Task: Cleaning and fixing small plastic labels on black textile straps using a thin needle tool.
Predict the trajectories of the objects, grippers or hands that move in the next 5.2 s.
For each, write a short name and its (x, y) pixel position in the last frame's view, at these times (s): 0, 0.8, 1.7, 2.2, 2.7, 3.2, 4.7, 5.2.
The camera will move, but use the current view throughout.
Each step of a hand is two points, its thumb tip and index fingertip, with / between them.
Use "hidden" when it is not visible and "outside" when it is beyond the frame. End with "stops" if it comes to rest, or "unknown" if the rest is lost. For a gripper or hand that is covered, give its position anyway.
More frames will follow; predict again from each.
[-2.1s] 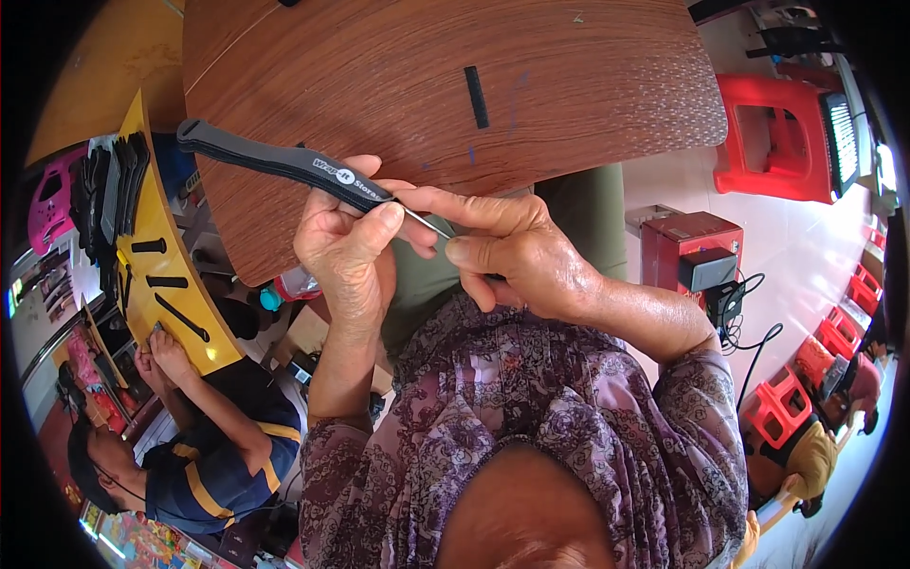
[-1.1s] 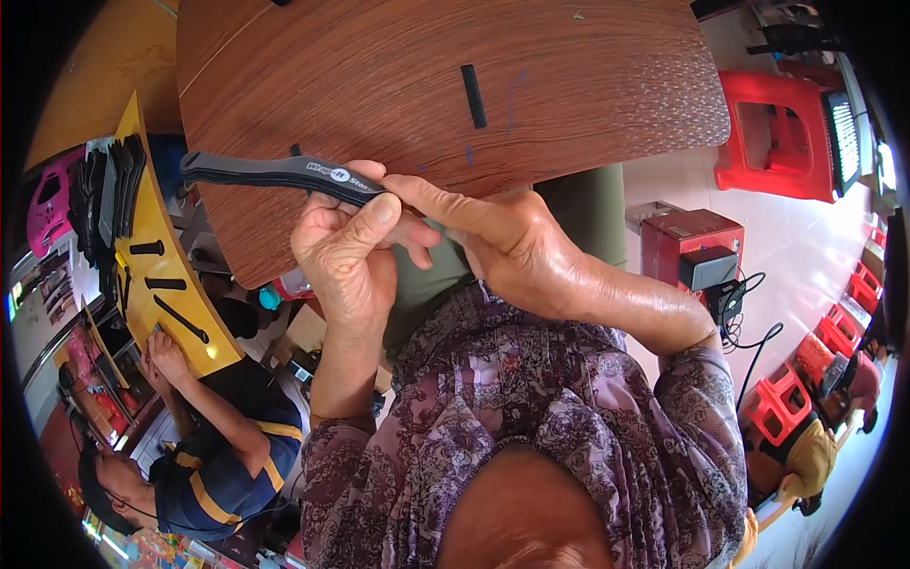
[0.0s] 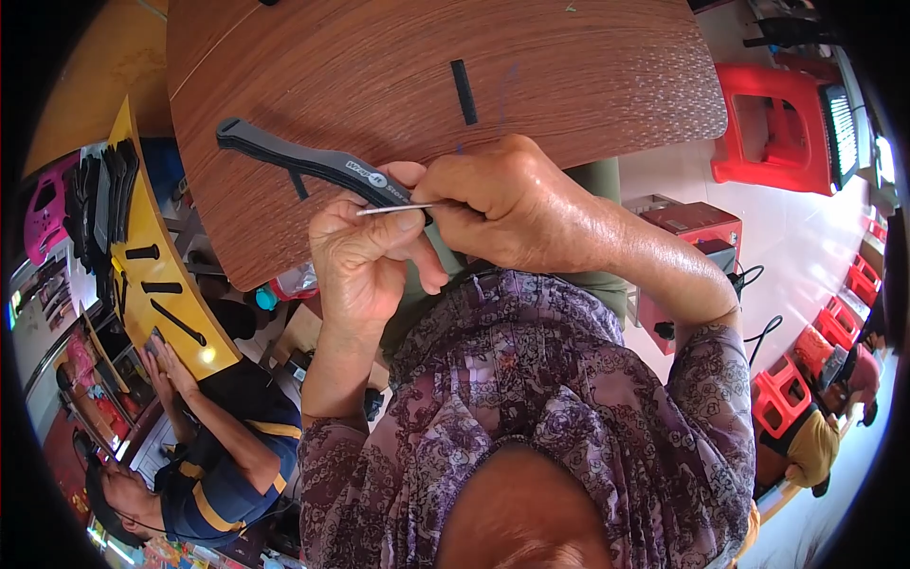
stack of black logo straps: (324, 165) (341, 164) (333, 161) (289, 161) (290, 161) (290, 164) (312, 157) (319, 156)
thin metal blade tool: (419, 206) (430, 192) (427, 167) (443, 210) (431, 212) (443, 216) (443, 207) (447, 211)
left hand: (407, 212)/(417, 178) (414, 229)/(422, 189) (400, 231)/(418, 179) (372, 210)/(375, 150) (372, 211)/(373, 154) (375, 213)/(373, 157) (358, 192)/(384, 162) (361, 194)/(388, 167)
right hand: (440, 208)/(429, 204) (439, 218)/(445, 220) (427, 191)/(423, 207) (475, 226)/(416, 166) (495, 226)/(411, 178) (478, 233)/(409, 179) (461, 222)/(409, 197) (471, 224)/(418, 203)

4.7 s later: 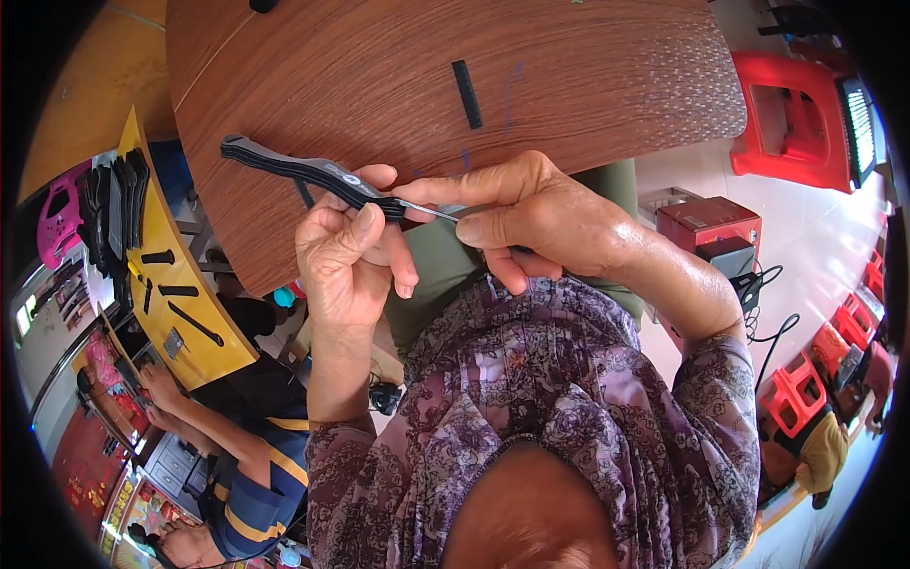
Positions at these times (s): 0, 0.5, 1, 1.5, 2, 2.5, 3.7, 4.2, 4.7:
stack of black logo straps: (313, 171) (320, 170) (317, 171) (295, 167) (285, 175) (311, 166) (287, 163) (284, 169) (306, 167)
thin metal blade tool: (449, 216) (453, 220) (451, 221) (442, 223) (444, 223) (447, 223) (438, 211) (431, 208) (437, 213)
left hand: (362, 205)/(388, 171) (364, 207)/(392, 176) (367, 210)/(388, 179) (375, 212)/(379, 173) (388, 209)/(383, 172) (364, 213)/(388, 167) (372, 191)/(359, 160) (368, 194)/(360, 162) (361, 201)/(369, 164)
right hand: (468, 232)/(415, 206) (478, 234)/(424, 212) (479, 234)/(418, 215) (470, 229)/(402, 195) (485, 228)/(401, 192) (469, 236)/(395, 191) (474, 221)/(405, 166) (464, 219)/(392, 171) (451, 223)/(405, 192)

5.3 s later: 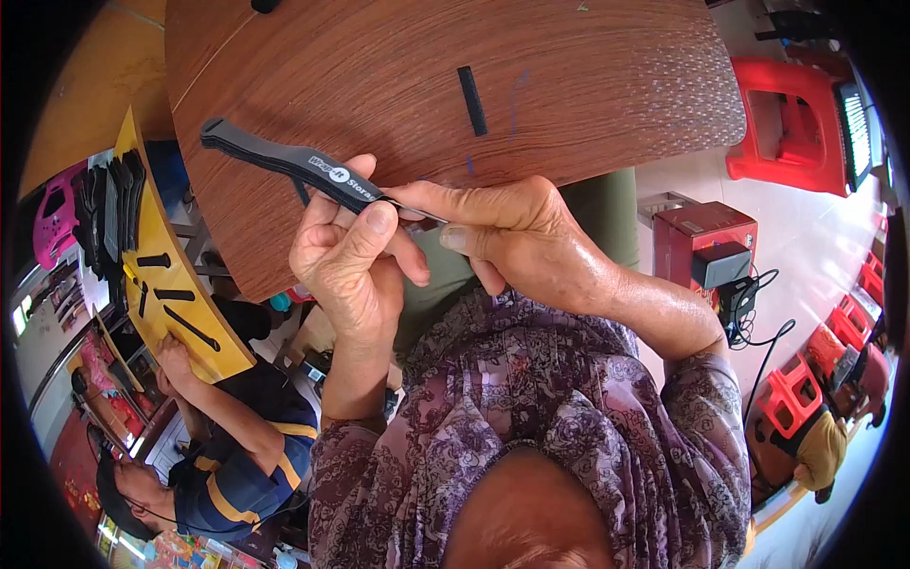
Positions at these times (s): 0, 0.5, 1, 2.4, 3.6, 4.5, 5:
stack of black logo straps: (300, 162) (316, 164) (326, 157) (329, 167) (335, 182) (312, 216) (330, 189)
thin metal blade tool: (438, 219) (443, 185) (430, 233) (421, 270) (405, 286) (396, 301) (391, 309)
left hand: (382, 207)/(369, 164) (379, 217)/(381, 159) (413, 226)/(392, 160) (406, 233)/(403, 183) (398, 298)/(399, 230) (370, 303)/(380, 252) (400, 301)/(401, 251)
right hand: (453, 229)/(405, 194) (461, 201)/(450, 183) (432, 248)/(462, 236) (424, 233)/(455, 219) (437, 303)/(442, 287) (475, 95)/(486, 76) (409, 307)/(434, 274)

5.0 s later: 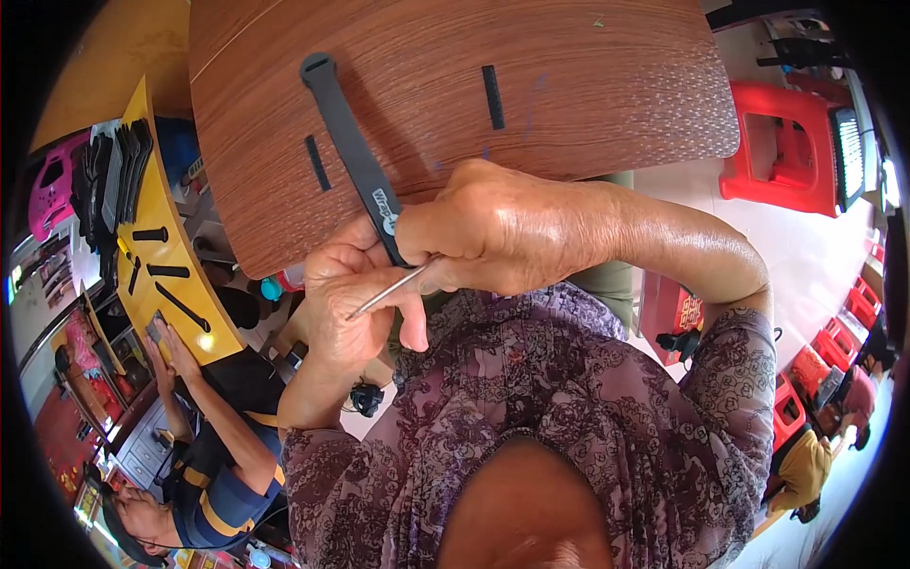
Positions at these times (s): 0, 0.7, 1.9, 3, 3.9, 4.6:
stack of black logo straps: (358, 159) (337, 171) (377, 170) (218, 182) (281, 120) (353, 102)
thin metal blade tool: (407, 280) (456, 191) outside hidden outside (441, 210)
single black strap: hidden (405, 237) (461, 70) hidden outside outside
left hand: (414, 275)/(418, 227) (410, 278)/(415, 226) (333, 303)/(349, 293) (248, 282)/(262, 243) (324, 238)/(340, 178) (411, 162)/(415, 122)
right hand: (425, 279)/(452, 250) (448, 227)/(447, 223) outside/(555, 19) unknown

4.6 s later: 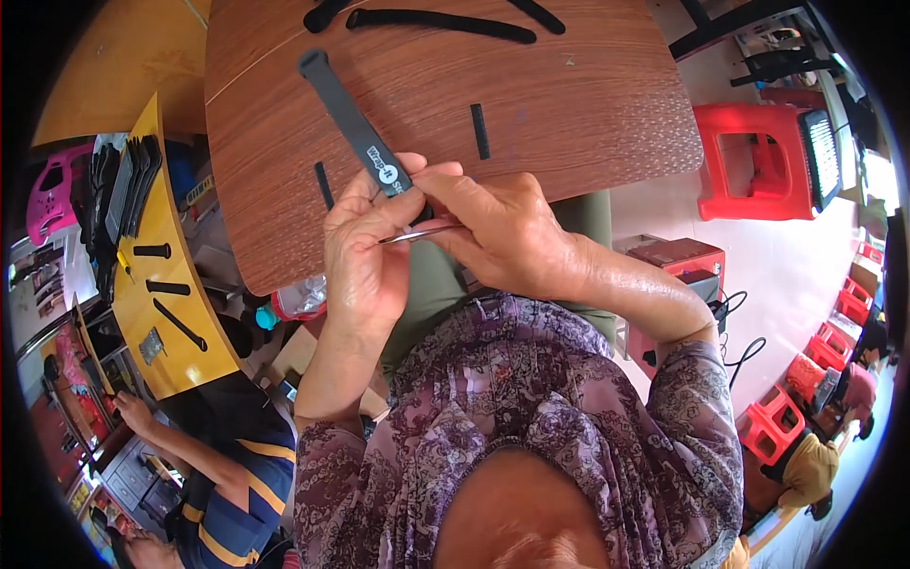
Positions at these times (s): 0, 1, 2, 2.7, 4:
stack of black logo straps: (361, 137) (331, 159) (328, 169) (333, 172) (338, 170)
thin metal blade tool: (434, 230) (457, 213) (449, 219) (450, 224) (452, 228)
left hand: (409, 188)/(413, 156) (374, 180)/(388, 166) (375, 185)/(382, 177) (368, 189)/(382, 182) (367, 194)/(386, 192)
right hand: (433, 227)/(429, 186) (491, 226)/(445, 172) (498, 234)/(430, 187) (468, 238)/(416, 197) (473, 241)/(419, 215)

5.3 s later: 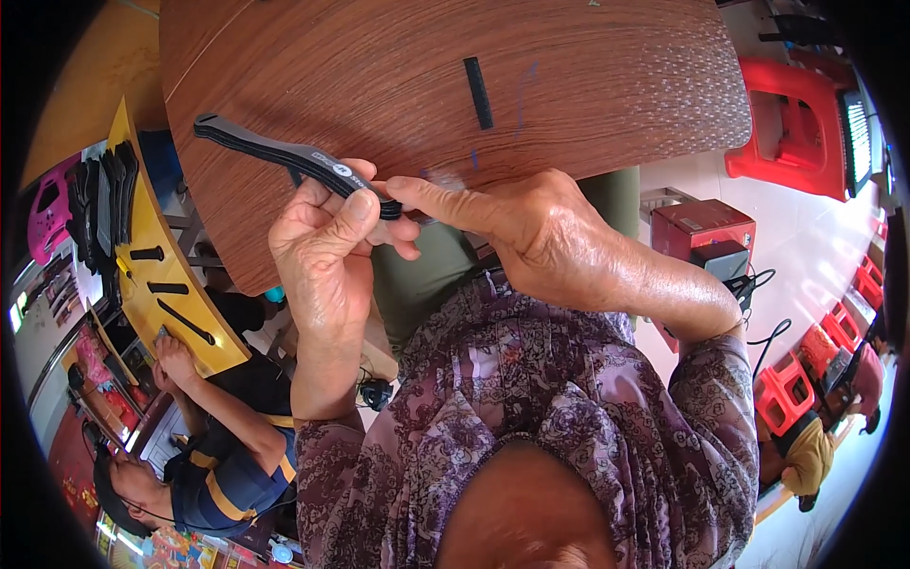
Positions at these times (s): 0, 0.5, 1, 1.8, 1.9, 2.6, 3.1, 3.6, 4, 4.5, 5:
stack of black logo straps: (301, 159) (305, 161) (311, 155) (306, 157) (307, 155) (307, 152) (298, 153) (300, 157) (307, 152) (302, 146) (302, 130)
thin metal blade tool: (444, 199) (443, 196) (441, 212) (439, 217) (442, 220) (436, 214) (443, 199) (439, 212) (438, 214) stops
left hand: (361, 189)/(369, 167) (368, 186)/(375, 162) (360, 192)/(373, 167) (344, 191)/(366, 162) (347, 184)/(368, 159) (348, 183)/(366, 161) (365, 186)/(368, 160) (368, 182)/(365, 157) (362, 180)/(371, 159) (344, 177)/(365, 148) (381, 186)/(372, 149)
right hand: (495, 223)/(405, 178) (491, 216)/(399, 168) (455, 208)/(400, 183) (461, 245)/(416, 195) (459, 238)/(412, 184) (477, 224)/(405, 176) (486, 222)/(404, 181) (459, 200)/(389, 170) (459, 209)/(393, 176) (450, 214)/(389, 174) (470, 225)/(402, 193)

